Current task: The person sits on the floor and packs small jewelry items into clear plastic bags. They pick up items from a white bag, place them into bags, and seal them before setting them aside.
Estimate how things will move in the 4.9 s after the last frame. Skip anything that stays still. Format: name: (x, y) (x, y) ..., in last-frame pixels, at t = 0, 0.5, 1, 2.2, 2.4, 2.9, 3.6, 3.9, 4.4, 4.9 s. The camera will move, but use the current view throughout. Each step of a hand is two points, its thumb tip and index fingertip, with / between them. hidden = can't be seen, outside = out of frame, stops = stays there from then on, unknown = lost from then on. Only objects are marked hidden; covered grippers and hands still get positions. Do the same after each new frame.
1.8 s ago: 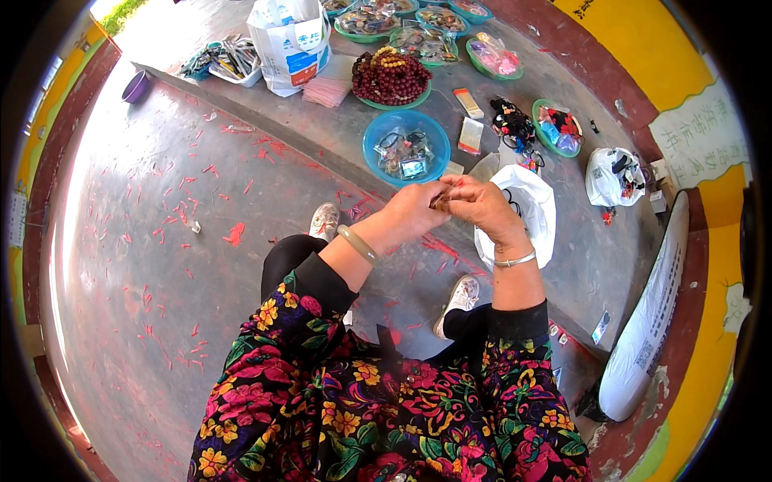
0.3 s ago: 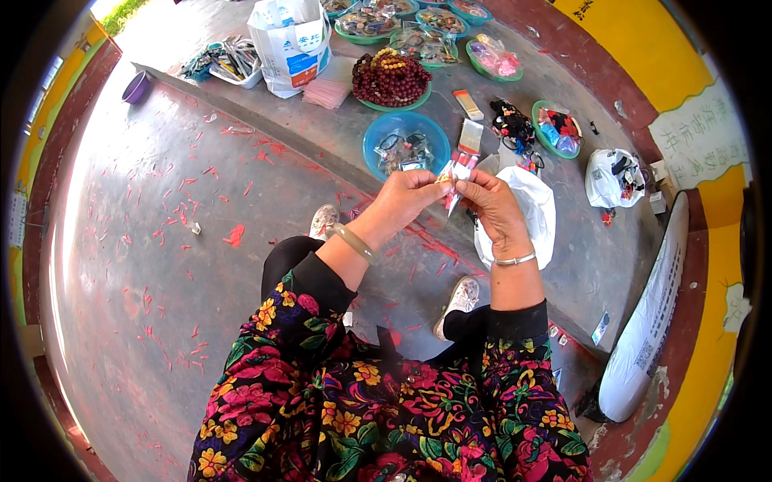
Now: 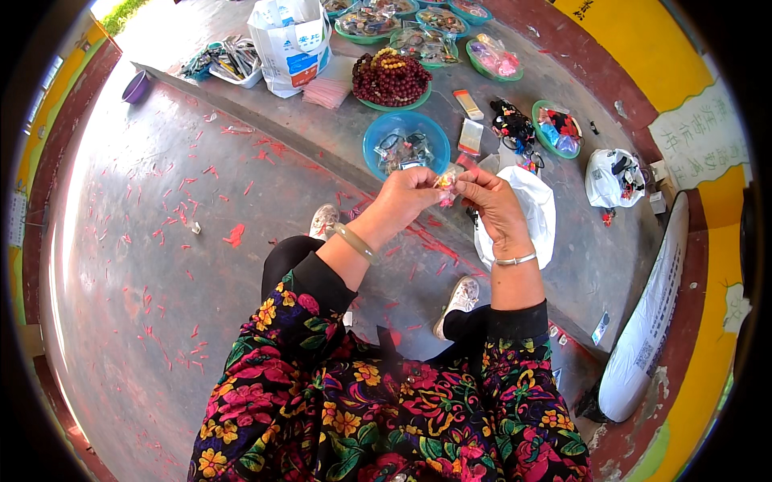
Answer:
red adhesive backing strip: (464, 161) (460, 161) (457, 157) (457, 150) (455, 147) (446, 155) (447, 151) stops
left hand: (445, 189)/(447, 190) (448, 186)/(448, 180) (441, 181)/(442, 177) (443, 180)/(446, 178) (442, 178)/(445, 175) (436, 174)/(439, 173) (437, 173)/(439, 171) (437, 176)/(439, 177) (438, 179)/(440, 180) (438, 175)/(439, 171)

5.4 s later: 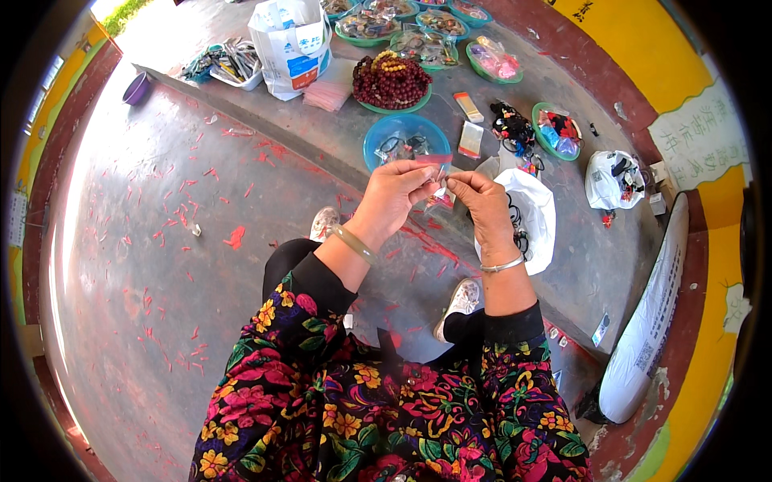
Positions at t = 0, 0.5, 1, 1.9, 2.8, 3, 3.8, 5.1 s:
red adhesive backing strip: (434, 159) (439, 164) (446, 168) (442, 176) hidden hidden hidden (443, 182)
left hand: (425, 168)/(433, 165) (429, 171)/(437, 170) (435, 174)/(444, 175) (438, 184)/(447, 182) (436, 193)/(444, 187) (436, 193)/(445, 188) (434, 199)/(441, 195) (435, 189)/(439, 189)
right hand: (450, 181)/(448, 181) (458, 175)/(456, 176) (464, 173)/(461, 177) (449, 187)/(450, 180) stops

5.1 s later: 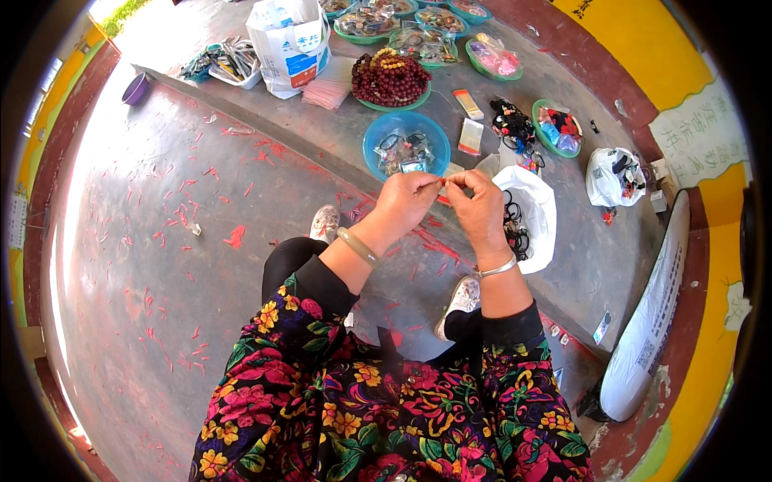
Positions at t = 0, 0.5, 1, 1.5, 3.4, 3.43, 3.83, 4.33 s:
small clear bag with pink and yellow jewelry: (439, 188) (439, 193) (431, 188) (404, 176) (413, 180) (413, 180) (418, 189) (435, 200)
red adhesive backing strip: (443, 180) (447, 180) (451, 181) (451, 202) (439, 199) (439, 199) hidden hidden
left hand: (435, 187)/(439, 186) (437, 193)/(443, 190) (431, 183)/(433, 180) (401, 154)/(409, 158) (412, 159)/(420, 163) (412, 159)/(419, 163) (418, 163)/(425, 166) (435, 175)/(443, 175)
right hand: (451, 187)/(454, 187) (446, 190)/(452, 190) (460, 183)/(461, 183) (470, 196)/(468, 195) (450, 217)/(439, 213) (450, 218)/(439, 212) (457, 189)/(449, 180) (455, 187)/(454, 185)

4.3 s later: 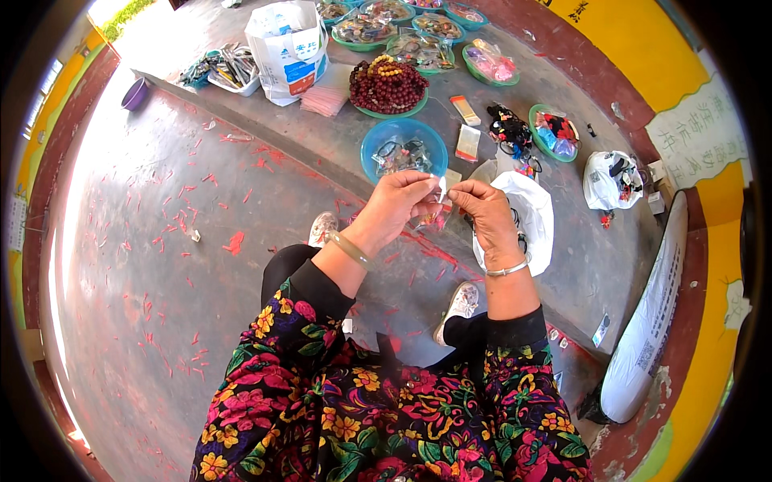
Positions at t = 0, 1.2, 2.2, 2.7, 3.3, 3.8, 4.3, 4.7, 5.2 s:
small clear bag with pink and yellow jewelry: (432, 207) (438, 215) (438, 204) (439, 208) (443, 210) (441, 215) (443, 213) (442, 209) (452, 195)
left hand: (432, 182)/(440, 182) (428, 185)/(438, 183) (431, 182)/(435, 183) (438, 188)/(444, 189) (441, 193)/(445, 192) (443, 203)/(442, 203) (438, 193)/(439, 195) (432, 186)/(438, 189) (432, 185)/(436, 184)
right hand: (452, 194)/(451, 192) (456, 196)/(450, 188) (462, 183)/(457, 171) (454, 192)/(456, 190) (459, 194)/(458, 192) (456, 202)/(459, 201) (462, 191)/(459, 188) (463, 189)/(459, 187) (476, 186)/(474, 182)

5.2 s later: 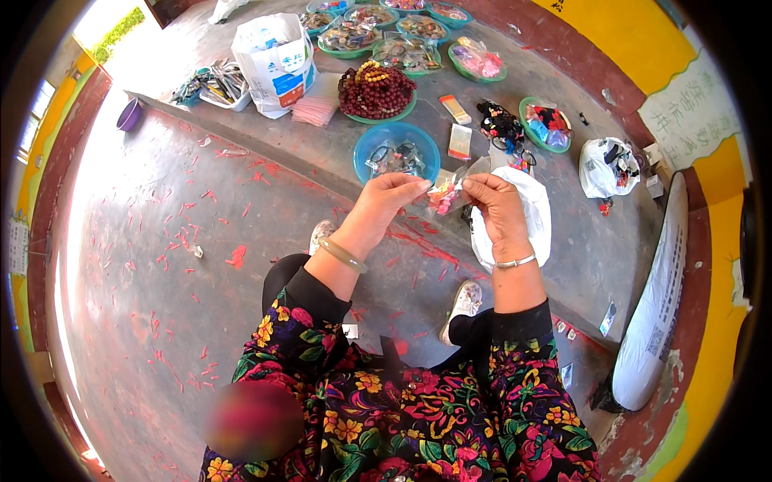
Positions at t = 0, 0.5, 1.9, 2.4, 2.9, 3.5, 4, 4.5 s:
small clear bag with pink and yellow jewelry: (443, 195) (442, 192) (441, 184) (436, 187) (429, 230) (389, 160) stops
banded stack of clear plastic bags: (443, 184) (443, 184) (443, 184) (443, 184) (443, 184) (443, 184) (443, 184) (429, 166)
left hand: (422, 186)/(426, 185) (416, 185)/(417, 182) (410, 173)/(415, 176) (408, 175)/(412, 178) (371, 159)/(376, 158) (370, 159)/(377, 158) (380, 165)/(388, 165) (385, 169)/(394, 169)
right hand: (466, 184)/(464, 180) (467, 181)/(466, 177) (469, 175)/(466, 177) (464, 179)/(462, 180) (446, 225)/(444, 224) (468, 175)/(463, 174) (434, 209)/(444, 213) (436, 203)/(447, 205)

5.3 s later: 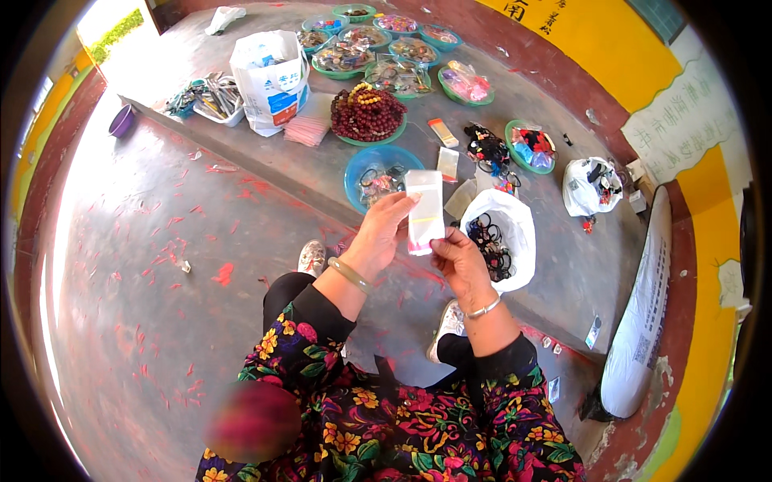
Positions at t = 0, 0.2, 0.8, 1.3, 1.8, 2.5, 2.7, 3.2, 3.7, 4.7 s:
banded stack of clear plastic bags: (425, 212) (426, 218) (440, 226) (436, 229) (436, 233) (437, 244) (439, 248) (427, 269) (460, 215) (460, 215)
empty clear bag with red strip: hidden hidden hidden hidden hidden (451, 224) (452, 227) (489, 203) (490, 207) (446, 202)
left hand: (415, 198)/(421, 196) (420, 204)/(427, 197) (438, 228)/(438, 216) (440, 230)/(436, 219) (439, 238)/(444, 221) (435, 261)/(445, 237) (433, 264)/(442, 241) (414, 266)/(417, 258) (424, 233)/(424, 228) (431, 212)/(437, 215)
right hand: (434, 241)/(437, 235) (432, 249)/(430, 246) (449, 220)/(453, 226) (441, 226)/(447, 228) (448, 223)/(450, 221) (462, 215)/(461, 211) (473, 209)/(471, 206) (526, 202)/(522, 202) (519, 203)/(514, 202) (454, 223)/(449, 217)

